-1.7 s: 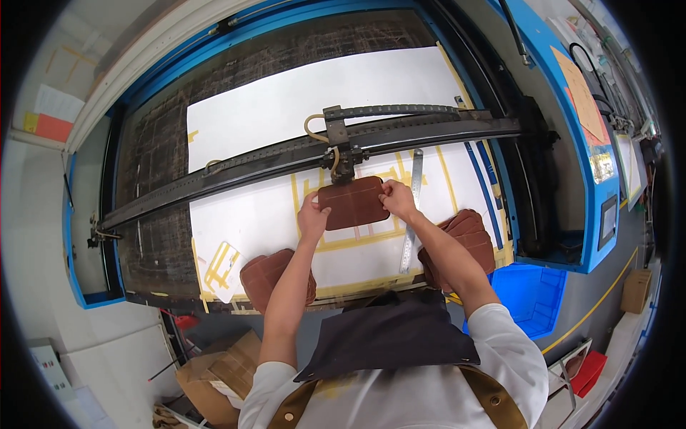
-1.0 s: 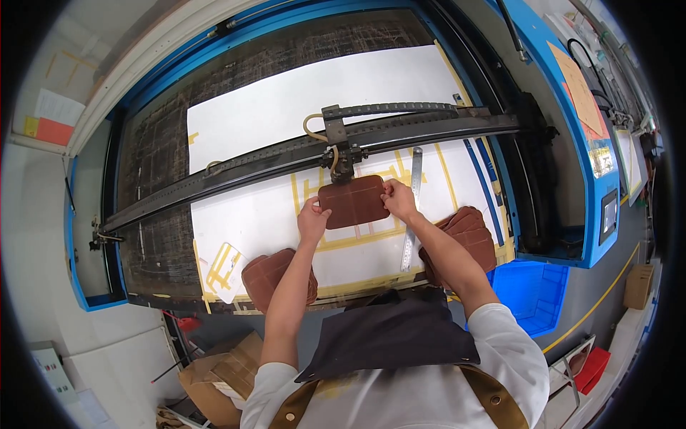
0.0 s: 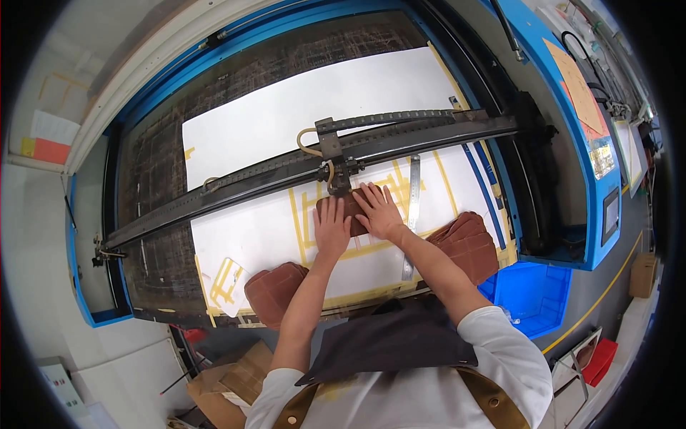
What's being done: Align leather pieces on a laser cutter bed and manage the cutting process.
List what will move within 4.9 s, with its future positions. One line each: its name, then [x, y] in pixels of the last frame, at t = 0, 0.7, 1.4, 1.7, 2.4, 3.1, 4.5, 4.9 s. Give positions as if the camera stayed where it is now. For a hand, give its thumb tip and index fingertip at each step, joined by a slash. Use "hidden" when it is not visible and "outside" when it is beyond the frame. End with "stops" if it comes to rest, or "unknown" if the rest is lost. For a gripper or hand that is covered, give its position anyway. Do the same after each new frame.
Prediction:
steel ruler: [413, 217] [413, 217] [396, 220] [364, 231] stops
left hand: [348, 217]/[339, 199] [361, 264]/[349, 247] [371, 269]/[368, 254] [361, 262]/[358, 249] [351, 231]/[363, 214] [347, 253]/[353, 237] [360, 250]/[367, 228] [358, 255]/[362, 233]
right hand: [359, 216]/[356, 192] [398, 241]/[400, 226] [398, 230]/[405, 214] [368, 242]/[371, 222] [364, 245]/[366, 216] [388, 234]/[387, 217] [381, 240]/[381, 216] [389, 238]/[388, 219]

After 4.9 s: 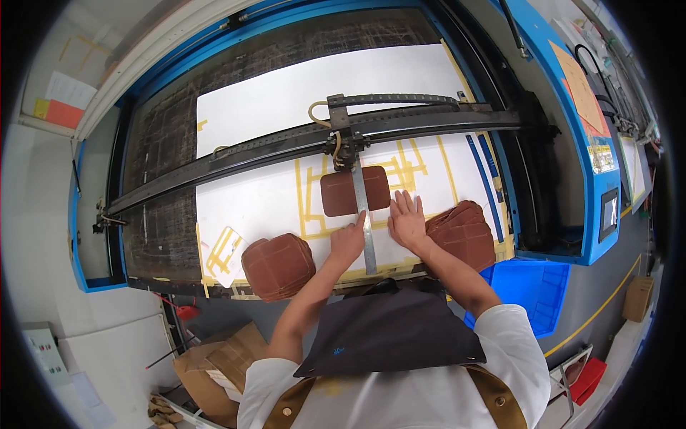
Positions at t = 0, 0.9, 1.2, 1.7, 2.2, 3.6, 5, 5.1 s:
steel ruler: [364, 212] [364, 213] [409, 205] [408, 210] stops
stack of brown leather pieces: [278, 266] [278, 266] [278, 266] [278, 266] [278, 266] [274, 264] [481, 288] [517, 294]
left hand: [358, 235]/[364, 214] [359, 240]/[358, 234] [370, 250]/[370, 242] [367, 260]/[372, 253] [366, 259]/[370, 253] [248, 273]/[253, 276] [464, 285]/[460, 263] [518, 291]/[514, 270]
right hand: [389, 220]/[390, 201] [369, 236]/[374, 231] [410, 231]/[412, 223] [621, 244]/[622, 240] [616, 222]/[616, 221] [281, 271]/[298, 255] [502, 323]/[510, 297] [528, 318]/[533, 303]

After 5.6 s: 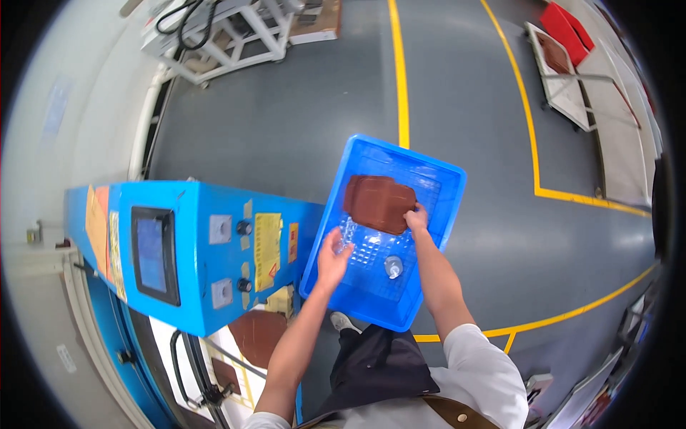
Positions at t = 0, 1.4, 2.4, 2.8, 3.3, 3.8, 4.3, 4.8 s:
brown leather piece: [225, 376] [225, 376] [225, 376] [225, 376] [225, 376] [228, 382] [225, 386] [271, 427]
brown leather piece: hidden [289, 302] [260, 341] [249, 358] [267, 341] [285, 324] [285, 331] [247, 407]
left hand: [347, 249]/[336, 233] [291, 392]/[290, 390] [280, 390]/[280, 389] [280, 392]/[279, 390] [284, 390]/[283, 389] [249, 377]/[239, 382] [241, 377]/[236, 380] [287, 420]/[278, 423]
right hand: [401, 213]/[408, 202] [292, 289]/[293, 273] [256, 319]/[258, 312] [245, 348]/[245, 344] [269, 336]/[267, 314] [272, 311]/[275, 292] [270, 319]/[270, 309] [243, 405]/[243, 402]

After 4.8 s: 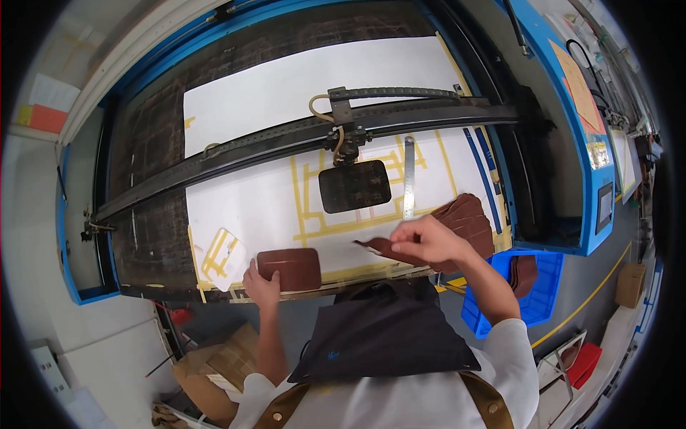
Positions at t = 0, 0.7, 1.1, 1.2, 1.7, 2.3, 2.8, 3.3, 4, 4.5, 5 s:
steel ruler: [409, 193] [409, 193] [409, 193] [409, 193] [408, 197] [409, 198] [365, 205] stops
brown leather piece: [392, 250] [351, 188] stops
left hand: [274, 271]/[256, 258] [328, 185]/[320, 183] [328, 192]/[316, 176] [329, 193]/[317, 176] [352, 206]/[352, 192] [359, 199]/[354, 179] [352, 222]/[353, 212] [353, 207]/[358, 191] [353, 209]/[365, 191] stops
right hand: [396, 244]/[397, 241] [377, 175]/[380, 176] [384, 181]/[385, 177] [385, 183]/[386, 177] [401, 197]/[412, 177] [408, 196]/[419, 179] [363, 201]/[365, 187] [364, 204]/[365, 188] [378, 180]/[388, 175] [378, 176]/[386, 179] [380, 171]/[387, 177]

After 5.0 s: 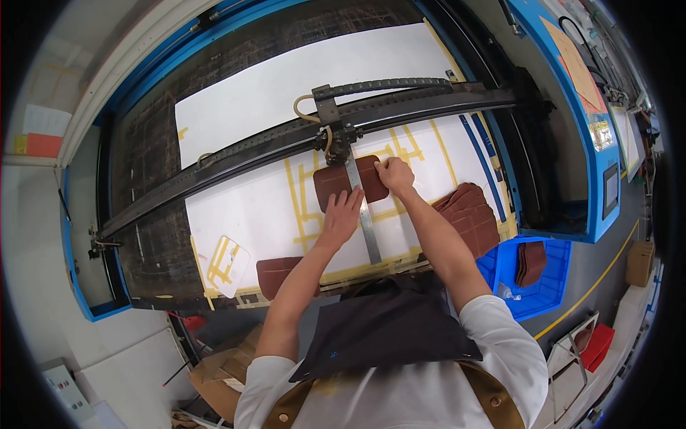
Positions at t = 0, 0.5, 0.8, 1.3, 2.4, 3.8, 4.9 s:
steel ruler: [361, 202] [360, 201] [360, 201] [358, 200] [361, 200] [358, 203] [425, 212]
left hand: [354, 210]/[360, 192] [346, 234]/[354, 214] [354, 245]/[357, 226] [359, 214]/[368, 194] [360, 242]/[360, 227] [361, 229]/[356, 225] [381, 243]/[380, 238]
right hand: [376, 166]/[385, 171] [392, 190]/[395, 190] [389, 208]/[393, 203] [378, 176]/[384, 179] [377, 230]/[381, 223] [368, 237]/[374, 237] [616, 199]/[614, 197]

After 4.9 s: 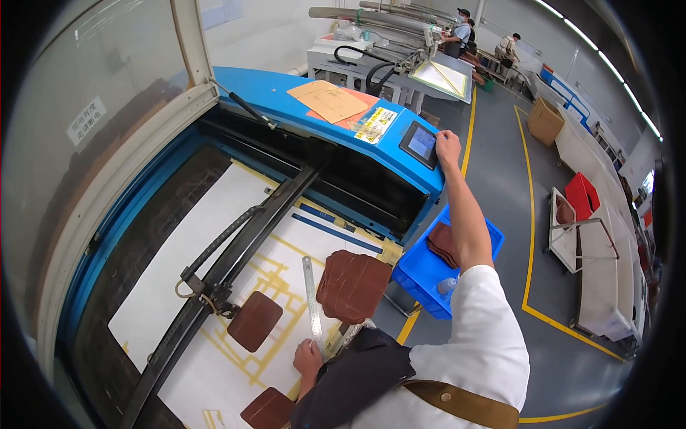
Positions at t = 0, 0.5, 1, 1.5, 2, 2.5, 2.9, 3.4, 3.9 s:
brown leather piece: hidden hidden [353, 286] [358, 286] [361, 283] [351, 278] [319, 317] [318, 323] [317, 327]
left hand: [314, 342]/[310, 340] [312, 344]/[309, 342] [311, 343]/[309, 342] [311, 344]/[309, 342] [312, 344]/[309, 342] [316, 335]/[317, 333] [302, 326]/[303, 317] [298, 333]/[306, 334] [293, 339]/[303, 351]
right hand: [439, 133]/[439, 134] [447, 129]/[447, 131] [380, 246]/[384, 250] [385, 265]/[389, 273] [385, 261]/[387, 264] [358, 273]/[351, 279] [348, 319]/[337, 311] [333, 296]/[330, 299] [331, 294]/[330, 289]

